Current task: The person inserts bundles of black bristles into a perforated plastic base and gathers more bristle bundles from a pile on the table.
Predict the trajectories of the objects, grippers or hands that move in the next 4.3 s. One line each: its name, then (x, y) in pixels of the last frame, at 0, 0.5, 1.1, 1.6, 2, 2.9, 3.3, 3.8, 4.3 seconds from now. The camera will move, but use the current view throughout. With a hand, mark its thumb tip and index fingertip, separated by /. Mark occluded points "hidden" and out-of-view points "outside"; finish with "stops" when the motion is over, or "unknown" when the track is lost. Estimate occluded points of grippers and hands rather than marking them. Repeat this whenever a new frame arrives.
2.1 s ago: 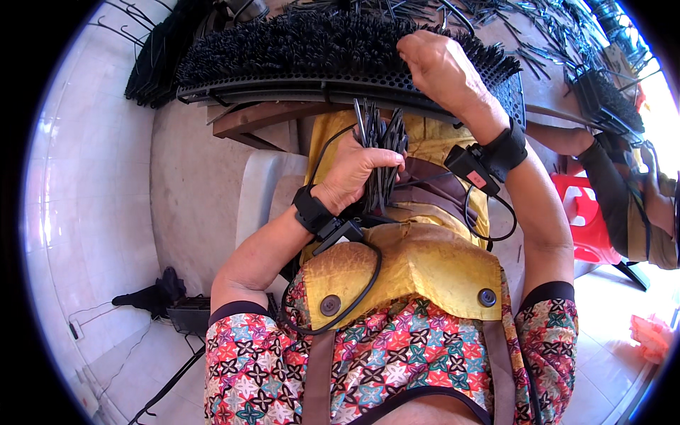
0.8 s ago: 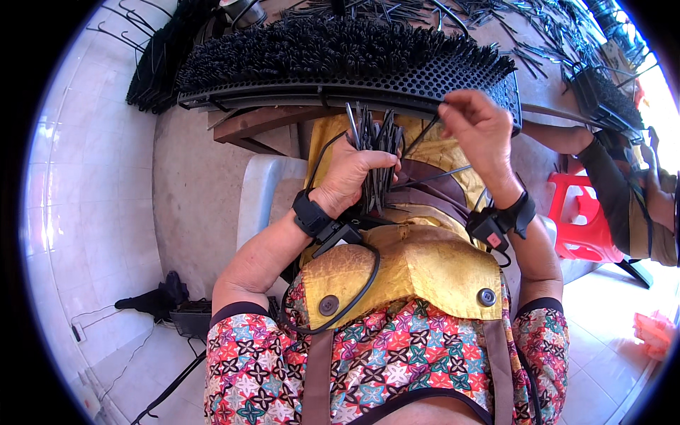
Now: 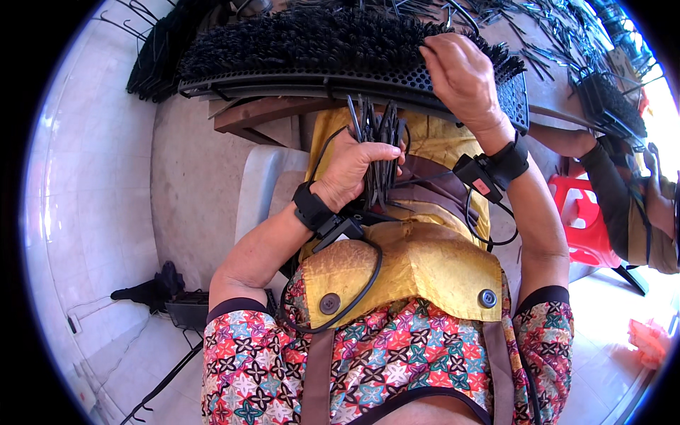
bundle of black bristles: (377, 151) (380, 152) (378, 152) (379, 152) (384, 160) (383, 163) (381, 162) (350, 143) (336, 132)
black bristle: hidden (406, 147) (414, 57) hidden hidden hidden hidden hidden hidden
black bristle: hidden hidden hidden hidden (409, 142) (411, 159) (428, 133) (404, 55) hidden
left hand: (397, 150)/(398, 137) (401, 152)/(401, 134) (398, 152)/(399, 136) (398, 153)/(399, 137) (402, 168)/(412, 139) (401, 166)/(412, 146) (400, 166)/(408, 147) (367, 135)/(372, 127) (343, 119)/(353, 116)
right hand: (428, 52)/(428, 45) (410, 128)/(409, 119) (431, 50)/(437, 37) (408, 65)/(408, 56) (414, 120)/(411, 119) (423, 148)/(422, 136) (453, 115)/(452, 110) (419, 50)/(422, 40) (399, 43)/(399, 30)

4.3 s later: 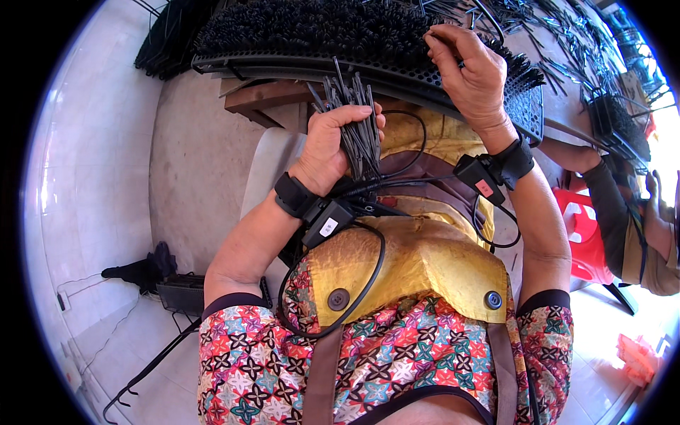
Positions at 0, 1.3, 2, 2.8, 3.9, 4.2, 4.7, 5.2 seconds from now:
bundle of black bristles: (355, 121) (358, 124) (378, 137) (390, 159) (395, 160) stops
black bristle: hidden hidden (431, 174) (458, 60) hidden hidden hidden hidden
black bristle: hidden hidden hidden hidden (415, 157) (430, 148) (453, 52) hidden
left hand: (364, 109)/(373, 107) (371, 113)/(378, 108) (395, 133)/(399, 123) (408, 162)/(412, 148) (415, 162)/(420, 145) (418, 168)/(422, 147) (416, 165)/(419, 147) (417, 162)/(421, 154)
right hand: (431, 40)/(433, 28) (431, 192)/(429, 186) (462, 167)/(460, 158) (476, 57)/(478, 52) (420, 147)/(423, 144) (444, 127)/(445, 126) (465, 48)/(476, 45) (427, 68)/(415, 52)

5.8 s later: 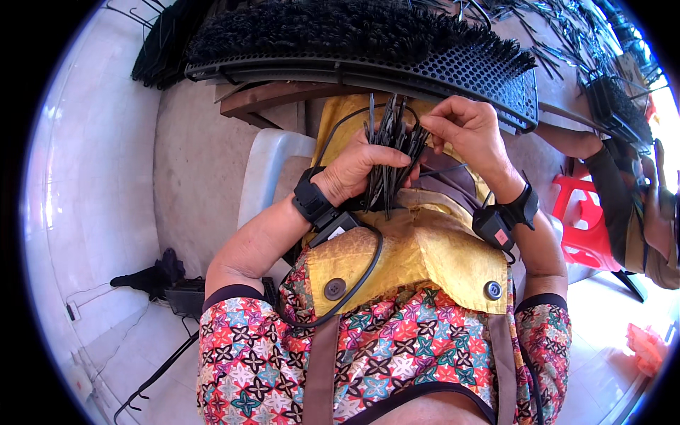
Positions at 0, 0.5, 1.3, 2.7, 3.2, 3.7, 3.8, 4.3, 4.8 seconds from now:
bundle of black bristles: (390, 154) (386, 153) (386, 151) (377, 143) (384, 146) (381, 149) (372, 146) (375, 141) (381, 142)
small tuft of black bristles: hidden hidden hidden hidden (414, 138) (412, 152) (415, 153) hidden hidden
left hand: (408, 158)/(416, 141) (405, 154)/(412, 137) (404, 152)/(410, 129) (393, 140)/(392, 129) (404, 147)/(405, 125) (399, 145)/(400, 130) (390, 136)/(389, 127) (385, 116)/(397, 120) (401, 144)/(399, 123)
right hand: (424, 121)/(425, 121) (434, 132)/(435, 130) (414, 142)/(423, 125) (412, 64)/(407, 50) (412, 136)/(417, 110) (415, 142)/(420, 130) (424, 140)/(428, 129) (424, 158)/(419, 138) (417, 133)/(424, 120)

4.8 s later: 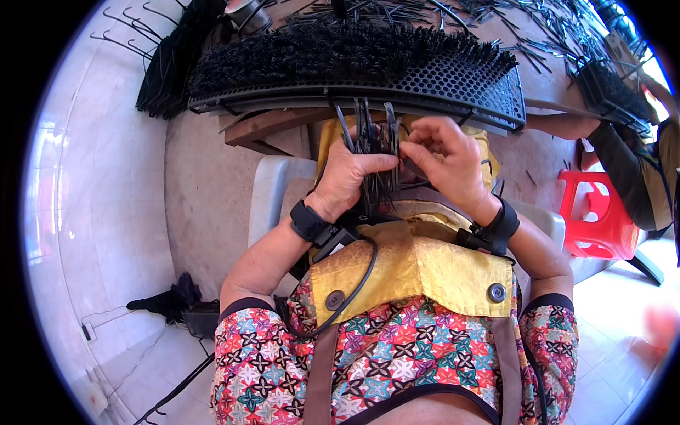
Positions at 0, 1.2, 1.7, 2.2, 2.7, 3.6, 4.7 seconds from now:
black bristle: hidden (411, 151) (413, 151) (416, 147) (448, 94) hidden hidden
left hand: (394, 160)/(390, 140) (404, 172)/(403, 146) (404, 180)/(402, 145) (406, 176)/(404, 146) (401, 167)/(396, 146) (399, 166)/(398, 152) (397, 170)/(396, 155)
right hand: (407, 147)/(412, 134) (414, 138)/(420, 128) (416, 145)/(421, 134) (424, 145)/(425, 134) (469, 77)/(472, 64) (419, 42)/(417, 40) (432, 48)/(430, 46)

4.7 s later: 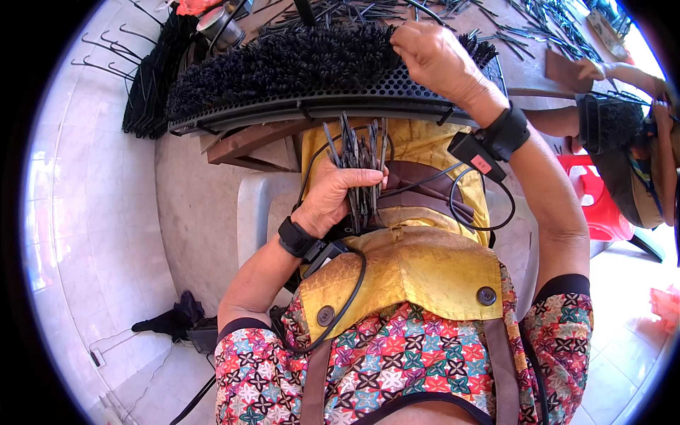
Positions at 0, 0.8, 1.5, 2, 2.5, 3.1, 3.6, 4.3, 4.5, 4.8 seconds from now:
bundle of black bristles: (359, 174) (359, 176) (359, 175) (360, 175) (359, 175) (360, 178) (361, 178) (351, 167) (330, 152) (350, 163)
black bristle: hidden hidden hidden hidden hidden (387, 149) (393, 153) (399, 154) (422, 114) (421, 61)
left hand: (380, 177)/(378, 162) (377, 178)/(372, 157) (378, 172)/(375, 158) (380, 175)/(381, 162) (378, 174)/(380, 161) (380, 183)/(385, 159) (385, 179)/(386, 160) (371, 160)/(365, 147) (348, 142)/(347, 135) (368, 159)/(361, 143)
right hand: (405, 47)/(402, 44) (396, 69)/(388, 62) (433, 58)/(438, 45) (412, 41)/(412, 28) (405, 57)/(397, 48) (397, 141)/(393, 126) (407, 138)/(401, 125) (415, 129)/(415, 118) (448, 98)/(449, 90) (435, 55)/(442, 43)

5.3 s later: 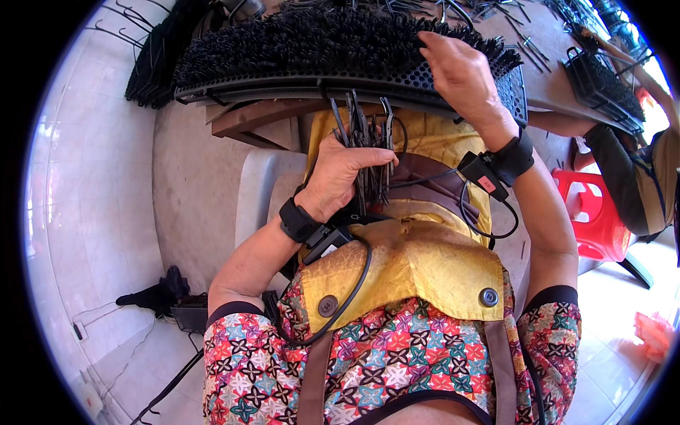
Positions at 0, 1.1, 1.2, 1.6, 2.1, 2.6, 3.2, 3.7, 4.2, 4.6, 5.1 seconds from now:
bundle of black bristles: (369, 154) (370, 159) (370, 159) (371, 158) (370, 159) (368, 158) (370, 159) (373, 164) (375, 166) (373, 165) (400, 143)
black bristle: hidden hidden hidden hidden (392, 147) (421, 106) hidden hidden hidden hidden hidden
right hand: (423, 55)/(423, 44) (433, 38)/(436, 31) (423, 40)/(426, 32) (418, 54)/(414, 47) (410, 70)/(400, 46) (435, 85)/(435, 81) (400, 74)/(393, 59) (437, 99)/(440, 90) (421, 69)/(414, 55) (406, 143)/(408, 133) (503, 42)/(503, 42)

